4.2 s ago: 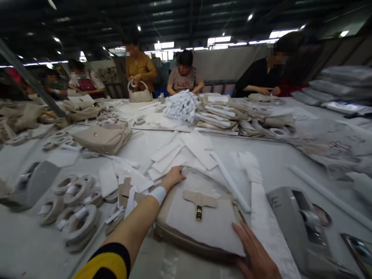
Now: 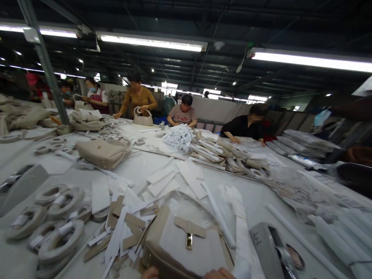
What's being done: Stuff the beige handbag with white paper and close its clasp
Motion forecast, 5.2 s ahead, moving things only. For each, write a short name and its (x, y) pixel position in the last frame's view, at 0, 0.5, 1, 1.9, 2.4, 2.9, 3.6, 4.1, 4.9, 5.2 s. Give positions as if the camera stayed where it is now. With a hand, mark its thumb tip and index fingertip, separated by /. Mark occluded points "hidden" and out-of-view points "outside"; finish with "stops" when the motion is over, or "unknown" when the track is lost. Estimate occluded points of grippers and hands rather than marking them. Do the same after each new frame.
thin white wrapping sheet: (187, 250) (187, 250) outside outside (183, 274) (187, 268) (187, 264) (187, 266) (183, 267) (181, 266)

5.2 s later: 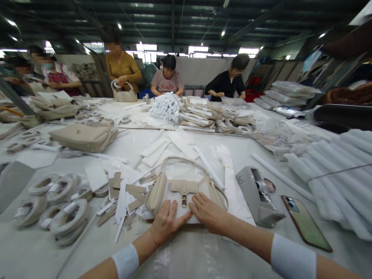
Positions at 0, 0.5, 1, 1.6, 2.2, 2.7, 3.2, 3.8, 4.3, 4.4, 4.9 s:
beige handbag with gold clasp: (184, 198) (184, 189) (185, 196) (184, 198) (184, 195) (186, 192) (182, 186) (179, 192) (183, 194) stops
white rectangular foam pad: (183, 146) (183, 146) (183, 146) (183, 146) (183, 146) (183, 146) (178, 139) (185, 165) (180, 197) stops
thin white wrapping sheet: (183, 210) (184, 208) (184, 206) (182, 209) (185, 210) hidden hidden (197, 198) hidden hidden hidden
left hand: (176, 215)/(191, 211) (174, 204)/(178, 199) (169, 217)/(181, 212) (171, 218)/(182, 212) (188, 223)/(201, 210) (188, 212)/(199, 205) (186, 207)/(193, 200) (187, 216)/(196, 205) unknown

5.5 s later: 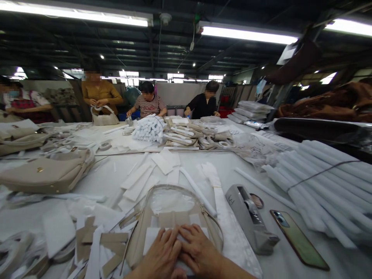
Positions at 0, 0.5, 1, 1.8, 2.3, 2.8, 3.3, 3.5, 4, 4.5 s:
white rectangular foam pad: (173, 239) (173, 247) (174, 247) (177, 242) (175, 240) (174, 241) (172, 239) (173, 241) (174, 244) (175, 246)
translucent white paper strip: hidden hidden hidden (187, 181) (186, 192) (195, 215) (195, 228) (196, 233) (198, 241) (206, 271)
left hand: (185, 277)/(179, 247) (182, 271)/(184, 239) (182, 270)/(182, 240) (197, 272)/(198, 235) (196, 274)/(197, 233) (198, 275)/(197, 234) (198, 274)/(196, 236) (197, 274)/(193, 238) (196, 275)/(199, 245) (196, 274)/(200, 248)
right hand: (183, 259)/(174, 244) (185, 262)/(181, 237) (184, 260)/(180, 240) (192, 192)/(188, 188) (188, 188)/(188, 192) (197, 209)/(198, 217) (201, 244)/(194, 242) (203, 246)/(196, 245) (210, 261)/(197, 255) outside

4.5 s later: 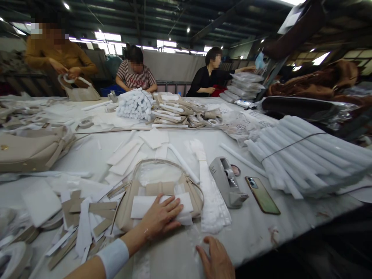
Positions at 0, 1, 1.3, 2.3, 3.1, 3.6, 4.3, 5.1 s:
translucent white paper strip: (188, 222) (181, 200) (180, 198) (181, 211) (179, 195) (181, 200) (188, 231) (183, 228)
right hand: (202, 244)/(204, 243) (187, 219)/(183, 212) (185, 212)/(179, 205) (191, 223)/(181, 222) (179, 203)/(175, 193) (188, 202)/(184, 192) (186, 241)/(187, 242) (189, 244)/(182, 227)

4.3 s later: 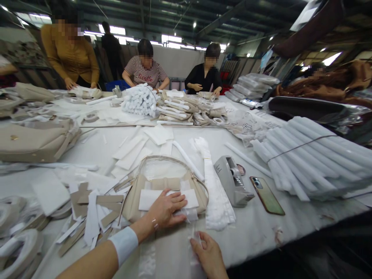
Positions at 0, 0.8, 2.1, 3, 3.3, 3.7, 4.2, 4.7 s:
translucent white paper strip: (193, 227) (190, 224) (188, 200) (189, 196) (189, 201) (189, 200) (190, 197) (187, 197)
right hand: (192, 236)/(191, 237) (197, 239)/(189, 222) (185, 189)/(189, 195) (185, 184)/(187, 187) (183, 186)/(182, 189) (182, 188)/(180, 186) (192, 181)/(187, 176) (186, 193)/(182, 191)

